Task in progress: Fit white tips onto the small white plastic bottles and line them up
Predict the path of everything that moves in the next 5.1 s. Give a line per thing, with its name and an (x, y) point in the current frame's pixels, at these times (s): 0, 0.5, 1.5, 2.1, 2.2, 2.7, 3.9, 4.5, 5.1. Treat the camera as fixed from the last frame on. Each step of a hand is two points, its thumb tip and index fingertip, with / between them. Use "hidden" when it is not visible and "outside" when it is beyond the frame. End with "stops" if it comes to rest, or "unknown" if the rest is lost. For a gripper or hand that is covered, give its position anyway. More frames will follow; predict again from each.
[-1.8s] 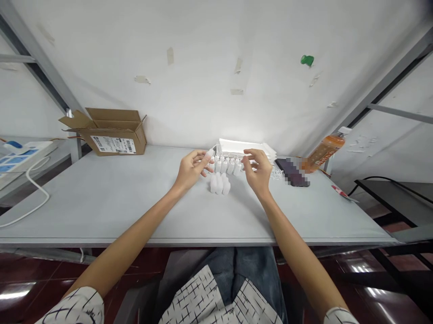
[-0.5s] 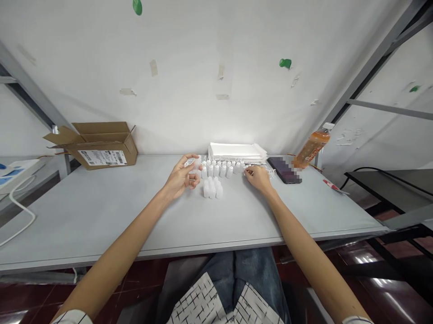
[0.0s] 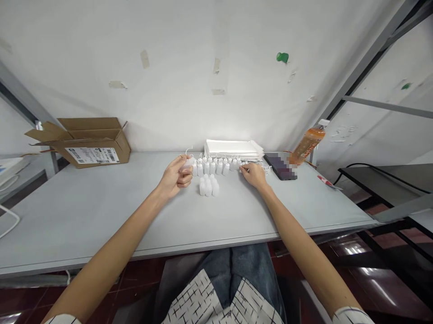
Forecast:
small white plastic bottle: (190, 163) (191, 167) (190, 169) (193, 171) stops
white needle tip cap: hidden hidden (216, 143) (200, 166) (200, 166) (200, 170) stops
left hand: (190, 156)/(189, 160) (194, 156)/(190, 163) (188, 166)/(191, 165) (189, 166)/(195, 166) (189, 167)/(195, 167) (187, 168)/(195, 167) (188, 170)/(193, 172) (184, 169)/(190, 170) (185, 168)/(190, 171)
right hand: (242, 168)/(243, 175) (242, 167)/(241, 172) (220, 139)/(216, 147) (202, 160)/(201, 167) (200, 161)/(200, 169) (198, 173)/(197, 171) (197, 171)/(206, 179) (194, 171)/(197, 173) (197, 166)/(201, 173)

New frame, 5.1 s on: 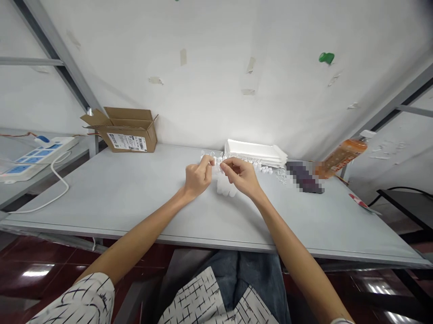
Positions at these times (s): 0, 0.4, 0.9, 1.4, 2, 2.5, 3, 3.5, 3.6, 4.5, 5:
left hand: (207, 164)/(211, 168) (204, 163)/(209, 166) (205, 164)/(209, 167) (203, 164)/(210, 167) (206, 163)/(210, 166) (208, 168)/(213, 172) (208, 167)/(213, 172) (212, 168)/(216, 173) (211, 169)/(215, 174) (226, 166)/(229, 164) (224, 164)/(221, 162)
right hand: (221, 164)/(222, 171) (218, 167)/(217, 166) (218, 168)/(218, 170) (220, 167)/(223, 177) (220, 167)/(221, 173) (219, 166)/(229, 180) (218, 170)/(228, 182) (219, 170)/(229, 183) (218, 171)/(230, 185) (232, 160)/(232, 161) (236, 160)/(236, 159)

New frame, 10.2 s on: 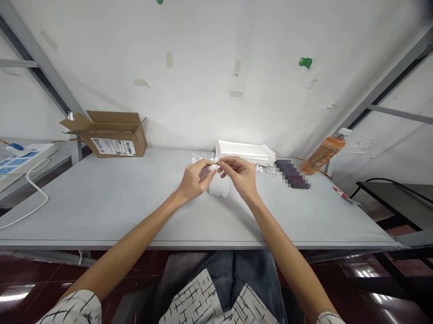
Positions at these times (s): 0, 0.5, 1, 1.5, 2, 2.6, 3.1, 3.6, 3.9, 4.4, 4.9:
small white plastic bottle: (209, 169) (211, 171) (214, 166) (246, 167) (244, 168) stops
white needle tip cap: (215, 167) (216, 169) (220, 163) (251, 164) (247, 163) stops
left hand: (215, 170)/(216, 169) (217, 171)/(217, 170) (217, 170)/(219, 162) (213, 169)/(213, 172) (213, 178)/(211, 179) (214, 186)/(212, 182) (213, 186)/(210, 184) (210, 187)/(209, 187) (211, 189)/(211, 188) (211, 195)/(212, 195) (219, 187)/(212, 186)
right hand: (220, 163)/(219, 163) (221, 165)/(221, 169) (233, 157)/(232, 160) (264, 156)/(262, 158) (252, 162)/(249, 165) (249, 159)/(247, 163) (268, 163)/(264, 164) (259, 169)/(255, 168) (263, 166)/(260, 165) (270, 177)/(269, 175) (277, 160)/(277, 162)

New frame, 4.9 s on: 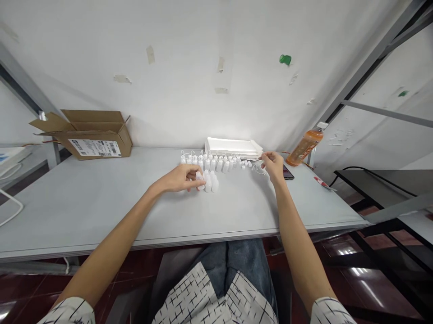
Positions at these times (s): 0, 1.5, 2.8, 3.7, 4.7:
small white plastic bottle: (200, 179) (201, 169) (201, 166) (199, 162) (194, 165)
thin white tip cover with tether: (262, 161) (210, 159) (210, 159) (208, 159) (206, 167)
left hand: (208, 183)/(202, 182) (206, 162)/(211, 169) (203, 159)/(206, 165) (206, 163)/(201, 169) (192, 159)/(197, 161)
right hand: (264, 154)/(263, 156) (208, 151)/(212, 151) (211, 150)/(213, 153) (203, 168)/(206, 168) (197, 170)/(196, 168)

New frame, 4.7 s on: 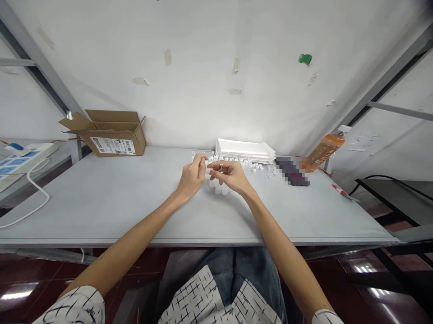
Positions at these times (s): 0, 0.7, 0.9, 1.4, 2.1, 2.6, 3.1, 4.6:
small white plastic bottle: (205, 167) (211, 165) stops
left hand: (203, 160)/(208, 162) (212, 162)/(215, 163) (216, 164)/(217, 162) (215, 166)/(220, 161) (215, 165)/(217, 158) (217, 168)/(220, 160) (216, 167)/(220, 160) (216, 168)/(220, 164)
right hand: (209, 171)/(207, 169) (218, 164)/(217, 160) (220, 164)/(218, 161) (220, 163)/(221, 162) (220, 162)/(218, 159) (221, 164)/(220, 162) (221, 163)/(221, 162) (220, 166)/(217, 162)

